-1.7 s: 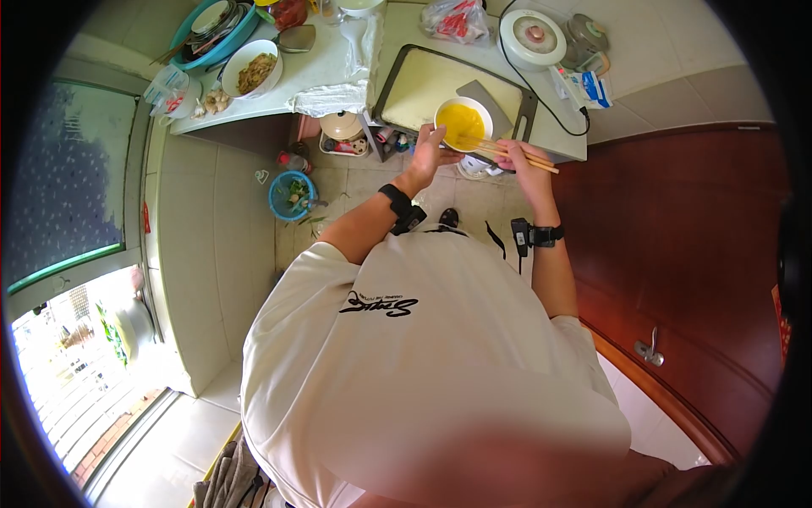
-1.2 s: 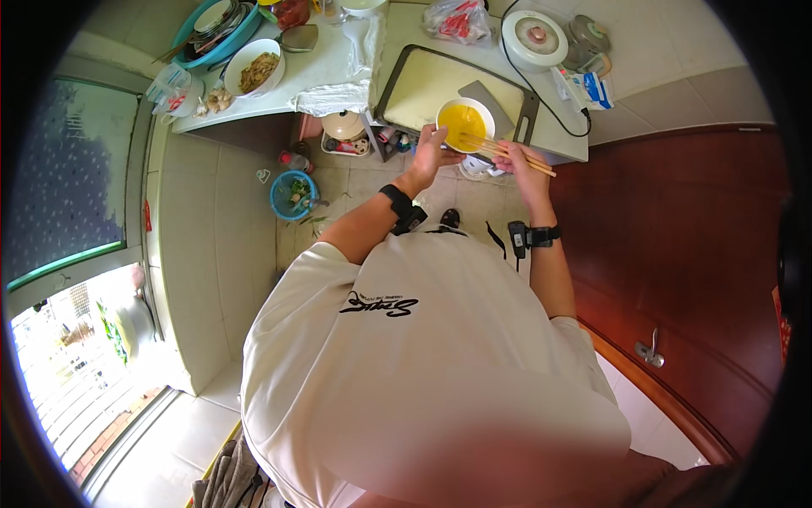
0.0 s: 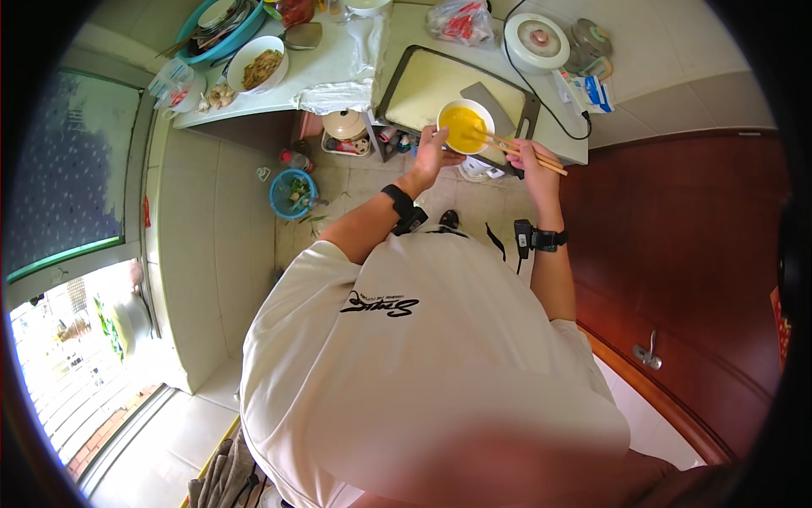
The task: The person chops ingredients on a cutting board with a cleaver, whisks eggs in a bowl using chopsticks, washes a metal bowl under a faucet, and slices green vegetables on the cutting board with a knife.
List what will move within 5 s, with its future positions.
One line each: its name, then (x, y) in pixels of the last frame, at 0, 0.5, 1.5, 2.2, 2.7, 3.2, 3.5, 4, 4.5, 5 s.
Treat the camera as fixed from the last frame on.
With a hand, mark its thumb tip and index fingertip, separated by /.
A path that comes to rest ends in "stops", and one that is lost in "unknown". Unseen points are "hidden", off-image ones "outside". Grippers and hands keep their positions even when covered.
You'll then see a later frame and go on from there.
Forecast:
right hand: (525, 138)/(514, 137) (520, 141)/(508, 142) (526, 144)/(520, 145) (519, 140)/(511, 138) (518, 140)/(510, 140) (513, 145)/(505, 146) (518, 144)/(511, 143) (514, 143)/(504, 142) stops

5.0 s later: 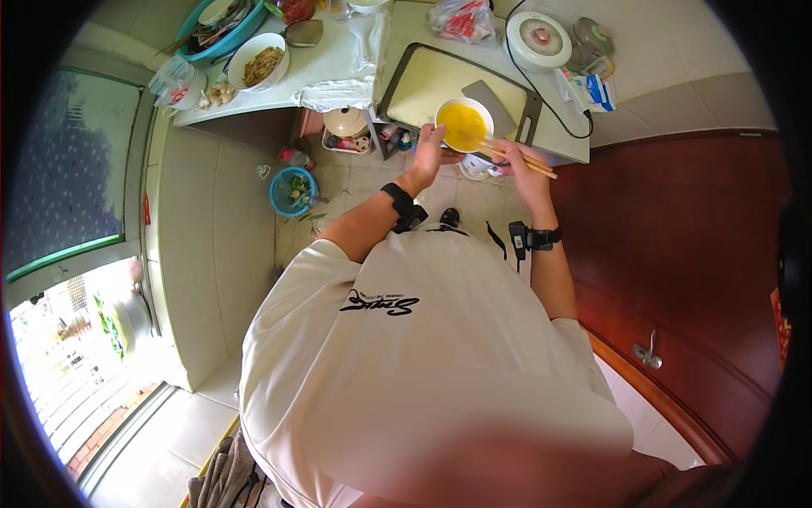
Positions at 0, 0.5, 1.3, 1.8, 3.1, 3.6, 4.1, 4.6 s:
white bowl of beaten egg: (464, 126) (461, 124) (455, 120) (429, 118) (427, 108) (407, 104) (362, 69) (326, 51)
pair of wooden chopsticks: (515, 157) (519, 156) (501, 151) (486, 137) (491, 132) (463, 126) (443, 70) (405, 26)
right hand: (509, 142)/(500, 138) (517, 141)/(508, 138) (497, 138)/(488, 138) (484, 122)/(479, 124) (476, 120)/(468, 120) (467, 115)/(459, 114) (452, 59)/(445, 63) (414, 10)/(409, 17)

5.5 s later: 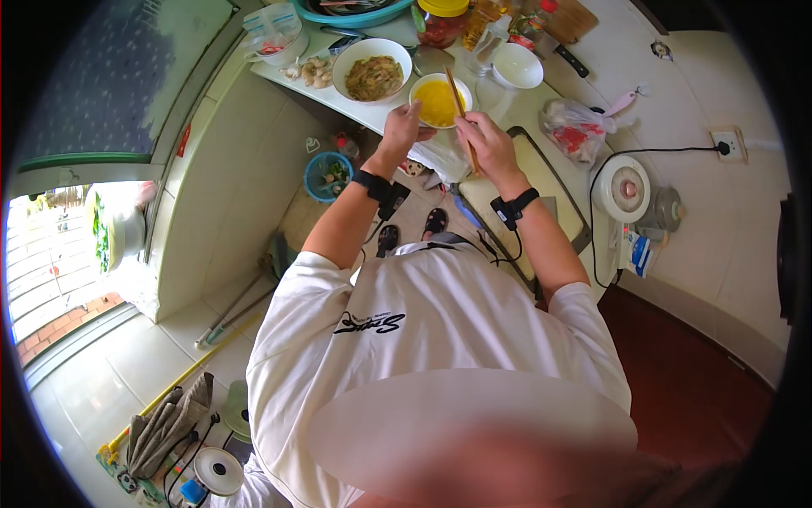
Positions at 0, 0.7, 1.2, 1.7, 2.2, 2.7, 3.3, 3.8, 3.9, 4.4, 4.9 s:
clear glass bottle: (487, 46) (487, 46) (485, 48) (598, 27) outside outside hidden hidden hidden hidden hidden
left hand: (417, 97)/(425, 106) (361, 137)/(366, 135) (313, 187)/(319, 180) (273, 213)/(279, 204) (241, 239)/(247, 231) (234, 259)/(241, 254) (241, 240)/(248, 237) (225, 243)/(232, 238) (212, 244)/(218, 239) (106, 269)/(117, 266) (110, 257)/(117, 253)
right hand: (466, 131)/(462, 117) (494, 66)/(509, 47) (471, 45)/(485, 33) (621, 20)/(644, 11) outside outside outside outside outside (156, 199)/(166, 199) (170, 236)/(178, 229)

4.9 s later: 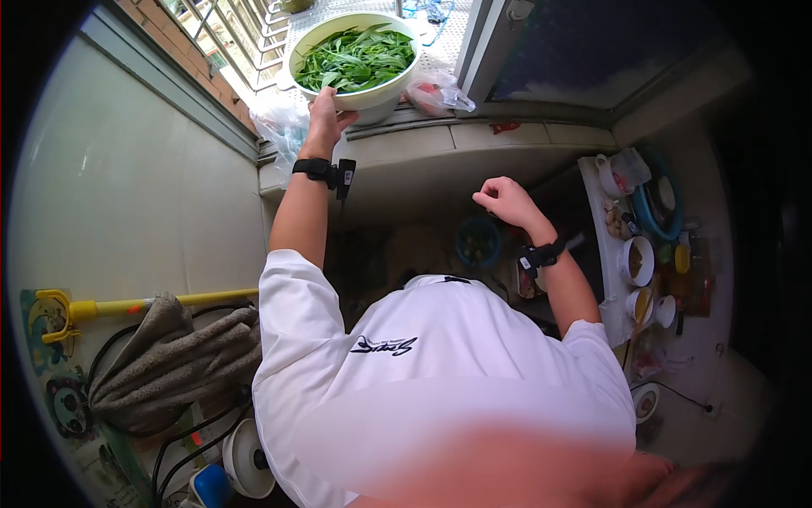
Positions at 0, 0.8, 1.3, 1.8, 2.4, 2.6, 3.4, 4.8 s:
left hand: (334, 87)/(330, 92) (474, 172)/(476, 166) (619, 230)/(615, 225) (671, 210)/(662, 207) (660, 180)/(652, 175) (658, 176)/(653, 172) (660, 180)/(657, 173) (650, 171)/(645, 167)
right hand: (479, 194)/(487, 198) (537, 336)/(534, 338) (570, 404)/(563, 397) (571, 406)/(566, 402) (665, 387)/(659, 385) (677, 367)/(673, 365) (655, 380)/(651, 377) (640, 398)/(636, 396)

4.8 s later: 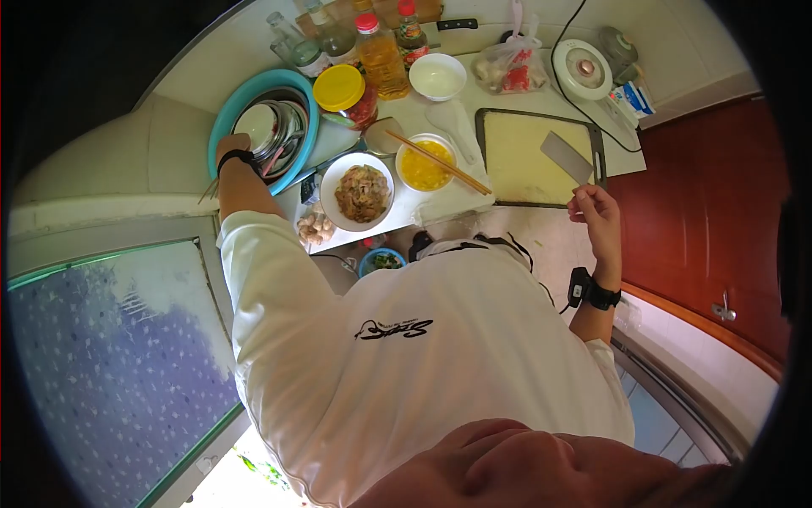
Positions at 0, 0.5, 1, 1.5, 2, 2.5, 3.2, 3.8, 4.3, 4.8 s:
stack of small bowls with white top: (258, 127) (244, 130) (223, 135) (238, 132) (234, 135) (199, 153) (228, 129) (256, 129) stops
stainless steel bowl: hidden hidden (255, 128) (255, 128) (255, 125) (253, 133) (252, 137) (377, 186) (459, 312) (538, 411)
left hand: (240, 139)/(239, 141) (227, 142)/(228, 144) (221, 150)/(224, 148) (239, 144)/(238, 139) (229, 150)/(236, 145) (200, 168)/(207, 159) (230, 139)/(229, 141) (225, 129)/(219, 137) (422, 347)/(408, 319) (555, 416)/(541, 419)
right hand: (581, 190)/(576, 191) (576, 182)/(571, 183) (518, 158)/(515, 158) (282, 149)/(284, 122) (259, 122)/(259, 115) (274, 136)/(270, 126) (293, 139)/(286, 129) (445, 202)/(435, 191) (506, 290)/(498, 291) (547, 398)/(538, 411)

